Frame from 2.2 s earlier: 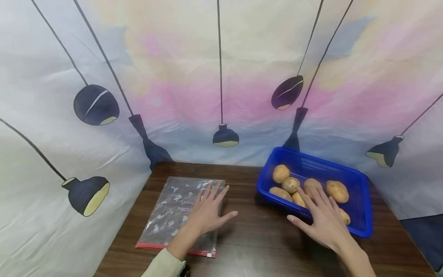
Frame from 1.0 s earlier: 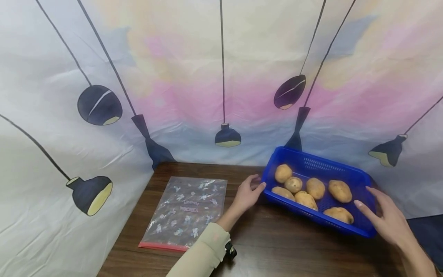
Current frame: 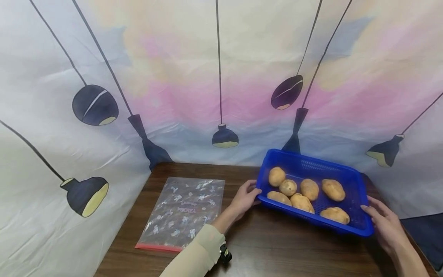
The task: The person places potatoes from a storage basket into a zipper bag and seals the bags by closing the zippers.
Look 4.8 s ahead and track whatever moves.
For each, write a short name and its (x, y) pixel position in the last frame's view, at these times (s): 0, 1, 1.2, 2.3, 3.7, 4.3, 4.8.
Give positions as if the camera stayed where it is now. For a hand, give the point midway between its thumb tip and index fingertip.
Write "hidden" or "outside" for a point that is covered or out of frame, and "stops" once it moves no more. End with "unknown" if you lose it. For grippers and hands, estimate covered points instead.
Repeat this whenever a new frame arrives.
blue plastic basket: (313, 192) (301, 194) stops
small round potato: (288, 187) (276, 196) stops
oblong potato: (279, 199) (271, 211) stops
left hand: (255, 187) (246, 207) (246, 207) (222, 211) (181, 252) (178, 252) (188, 247)
right hand: (357, 200) (341, 193) stops

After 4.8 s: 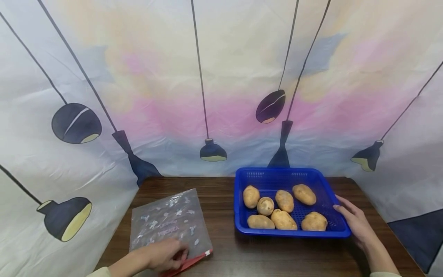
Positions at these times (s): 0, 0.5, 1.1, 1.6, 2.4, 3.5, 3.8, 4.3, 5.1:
clear bag with red zipper: (170, 230) (172, 235) (188, 229) (198, 217) (211, 210) (212, 208) (213, 209) (214, 209) (217, 209)
left hand: (176, 265) (191, 241) (206, 214) (219, 193) (231, 187) (232, 187) (233, 186) (235, 188) (239, 189)
right hand: (329, 200) (330, 201) (330, 200) (330, 200) (330, 200) (332, 191) (301, 185) (250, 187) (238, 194)

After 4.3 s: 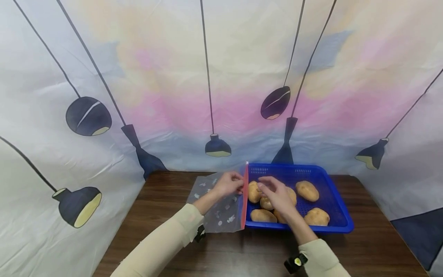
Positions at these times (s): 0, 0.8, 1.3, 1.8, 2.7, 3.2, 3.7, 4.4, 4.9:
left hand: (239, 183) (243, 184) (238, 186) (222, 177) (203, 175) (206, 174) (211, 176) (215, 176) (210, 178)
right hand: (253, 182) (242, 188) (241, 189) (245, 187) (252, 185) (250, 183) (248, 184) (249, 186) (252, 186)

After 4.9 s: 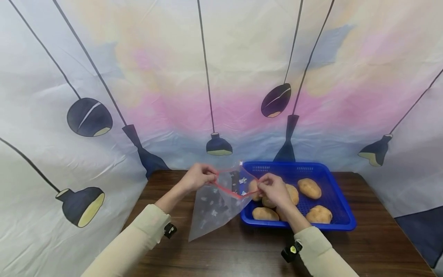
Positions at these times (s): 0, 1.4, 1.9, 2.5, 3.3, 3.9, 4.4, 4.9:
clear bag with red zipper: (219, 200) (214, 207) stops
small round potato: (269, 201) (269, 201) (271, 199) (270, 199) (270, 187) (244, 182) (238, 184) (236, 189)
left hand: (211, 177) (218, 178) (218, 178) (218, 178) (220, 178) stops
right hand: (253, 185) (262, 186) (265, 196) (265, 198) (267, 185) (243, 179) (235, 182) (231, 189)

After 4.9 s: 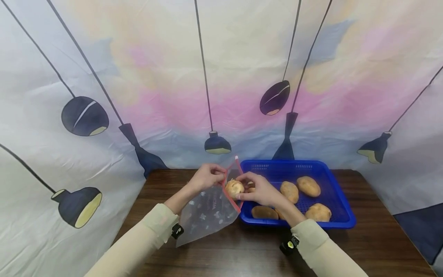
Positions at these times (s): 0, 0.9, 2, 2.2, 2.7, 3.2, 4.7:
small round potato: (235, 189) (230, 196) stops
oblong potato: (264, 213) (264, 213) (264, 213) (264, 213) (263, 212) (265, 203) (239, 177)
right hand: (230, 188) (246, 185) (256, 206) (256, 208) (256, 211) (258, 199) (233, 172)

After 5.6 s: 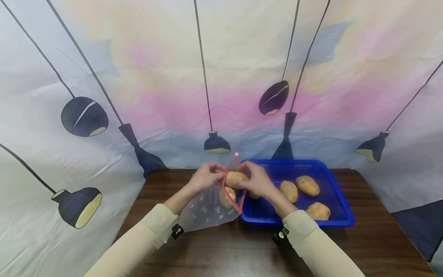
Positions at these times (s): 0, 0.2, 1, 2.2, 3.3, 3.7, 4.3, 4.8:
clear bag with red zipper: (212, 201) (212, 201) (211, 201) (211, 200) (212, 192) (214, 184) (216, 173) (215, 176)
small round potato: (227, 196) (226, 197) (225, 197) (225, 197) (221, 192) (220, 187) (216, 180) (206, 195)
oblong potato: (237, 180) (237, 181) (235, 181) (235, 181) (230, 177) (229, 172) (221, 163) (213, 179)
left hand: (221, 173) (219, 173) (219, 173) (218, 173) (207, 166) (201, 162) (195, 152) (194, 149)
right hand: (229, 176) (231, 176) (250, 182) (239, 187) (240, 183) (238, 177) (234, 166) (237, 168)

